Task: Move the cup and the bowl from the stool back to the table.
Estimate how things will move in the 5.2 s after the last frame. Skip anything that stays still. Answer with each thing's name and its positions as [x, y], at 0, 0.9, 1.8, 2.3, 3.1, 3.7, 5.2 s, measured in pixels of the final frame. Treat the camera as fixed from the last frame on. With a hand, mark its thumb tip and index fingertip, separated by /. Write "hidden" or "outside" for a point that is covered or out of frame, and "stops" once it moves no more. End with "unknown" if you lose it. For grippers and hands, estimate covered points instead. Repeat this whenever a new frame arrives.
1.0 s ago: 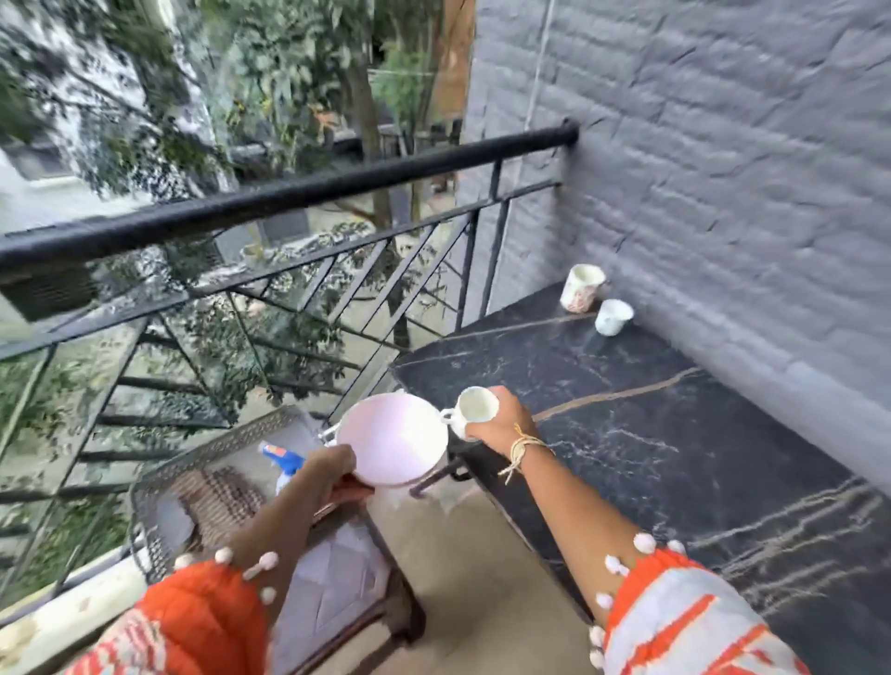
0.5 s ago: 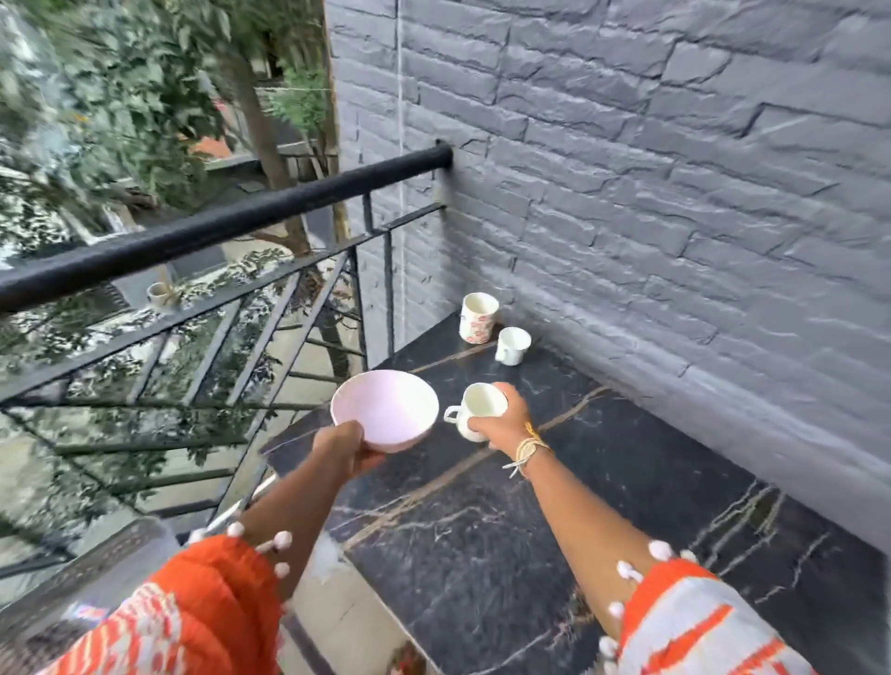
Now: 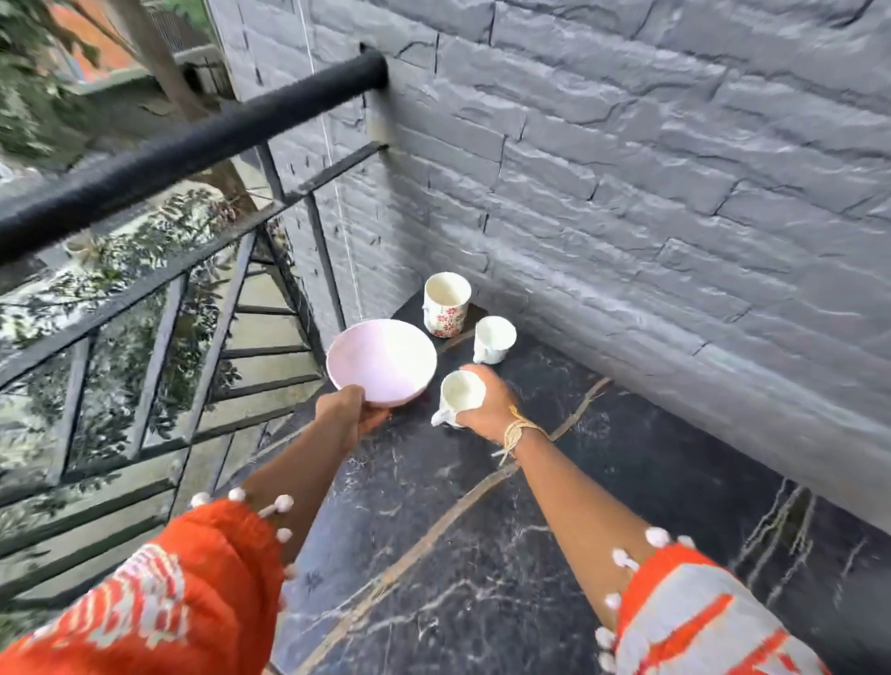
pink bowl: [380, 362] [397, 355] stops
small white cup: hidden hidden outside outside outside outside [399, 438]
left hand: [361, 403]/[360, 396] [387, 417]/[376, 424] outside outside outside outside [372, 377]/[371, 385]
right hand: [453, 417]/[464, 375] [466, 457]/[500, 400] outside outside outside outside/[365, 623] [388, 468]/[409, 430]

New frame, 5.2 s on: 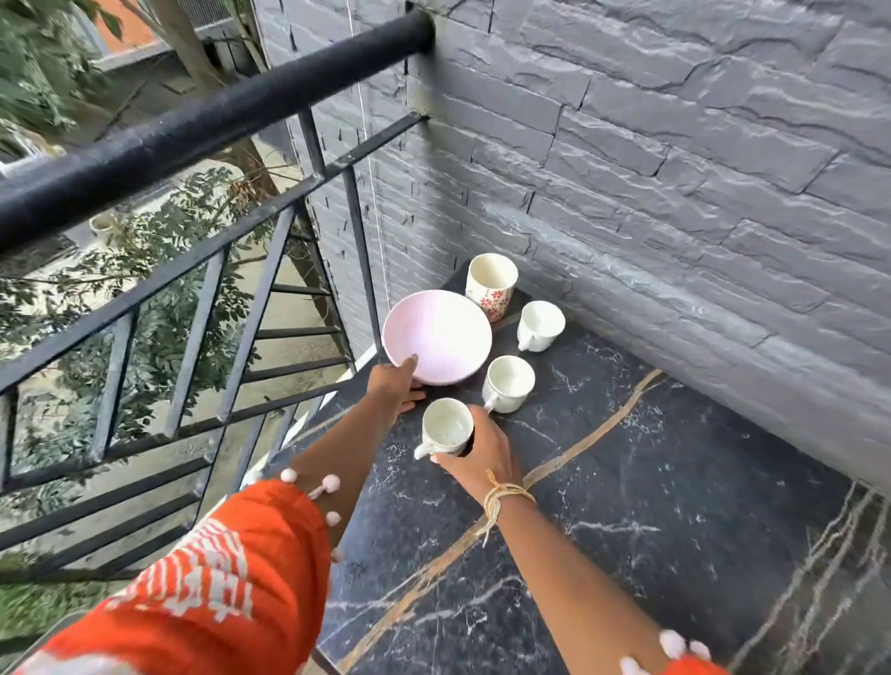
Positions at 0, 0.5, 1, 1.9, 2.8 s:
pink bowl: [437, 337] [349, 379] [343, 396] [344, 469] [321, 508]
small white cup: [445, 427] [448, 431] [434, 346] [432, 337] [432, 337]
left hand: [413, 361]/[410, 369] [320, 421]/[317, 422] [307, 438]/[306, 436] [296, 510]/[298, 507] [282, 556]/[287, 556]
right hand: [432, 458]/[454, 418] [427, 456]/[456, 420] [420, 365]/[450, 338] [394, 446]/[392, 461] [383, 500]/[374, 497]

